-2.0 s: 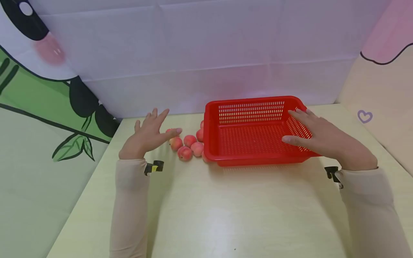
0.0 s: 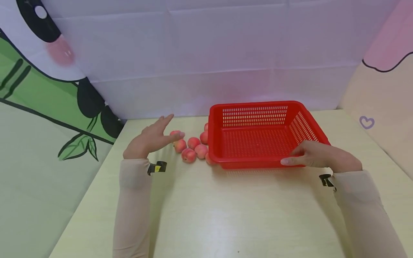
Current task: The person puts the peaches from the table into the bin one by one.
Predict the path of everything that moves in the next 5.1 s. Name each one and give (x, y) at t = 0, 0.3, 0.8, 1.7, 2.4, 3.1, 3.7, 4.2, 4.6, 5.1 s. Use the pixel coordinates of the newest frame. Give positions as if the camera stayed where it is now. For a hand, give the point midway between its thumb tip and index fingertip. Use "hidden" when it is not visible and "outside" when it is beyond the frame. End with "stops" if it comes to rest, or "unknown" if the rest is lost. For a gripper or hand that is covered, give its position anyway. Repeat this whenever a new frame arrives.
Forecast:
small pink-red peach: (189, 156) (189, 156) (189, 156) (189, 156) (189, 156) (189, 156) (189, 158) (189, 158) (189, 156) (186, 144)

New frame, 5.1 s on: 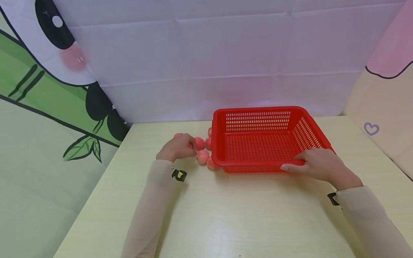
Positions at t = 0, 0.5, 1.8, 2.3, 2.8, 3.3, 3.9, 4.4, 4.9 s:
small pink-red peach: (190, 147) hidden hidden hidden hidden hidden hidden (264, 110) hidden
left hand: (189, 152) (189, 144) (193, 140) (196, 141) (208, 128) (229, 120) (247, 114) (261, 116) (266, 117)

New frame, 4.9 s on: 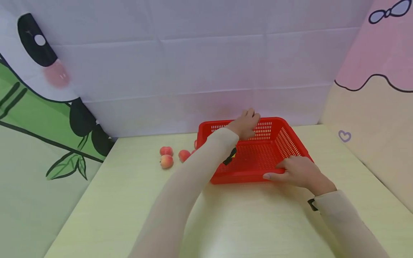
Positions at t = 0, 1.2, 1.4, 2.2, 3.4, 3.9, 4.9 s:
small pink-red peach: hidden (263, 135) (265, 136) (264, 142) (265, 144) (266, 144) (271, 143)
left hand: (248, 127) (260, 136) (261, 138) (258, 147) (260, 150) (261, 147) (263, 146)

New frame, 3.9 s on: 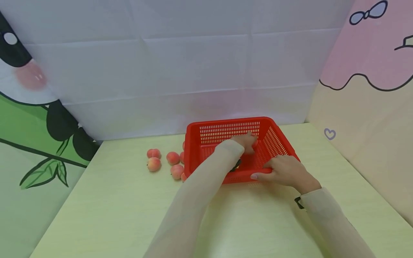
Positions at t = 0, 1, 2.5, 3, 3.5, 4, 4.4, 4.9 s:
left hand: (250, 147) (251, 146) (242, 124) (233, 112) (212, 108) (193, 110) (176, 119) (159, 134)

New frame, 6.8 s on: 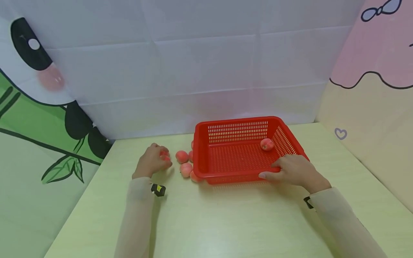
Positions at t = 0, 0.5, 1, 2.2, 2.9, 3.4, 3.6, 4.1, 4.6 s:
left hand: (164, 157) (166, 160) (169, 160) (161, 157) (164, 154) (168, 143) (172, 136) (183, 124) (196, 120)

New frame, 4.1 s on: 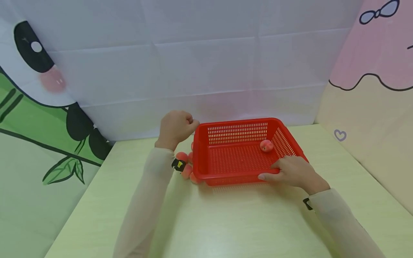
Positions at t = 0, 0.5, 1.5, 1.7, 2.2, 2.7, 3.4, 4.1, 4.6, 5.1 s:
small pink-yellow peach: hidden hidden hidden hidden (233, 127) (237, 130) (239, 136) (244, 138) (245, 143) (247, 145)
left hand: (183, 125) (196, 122) (217, 124) (220, 125) (231, 131) (234, 133) (237, 136) (241, 140) (243, 142) (245, 145)

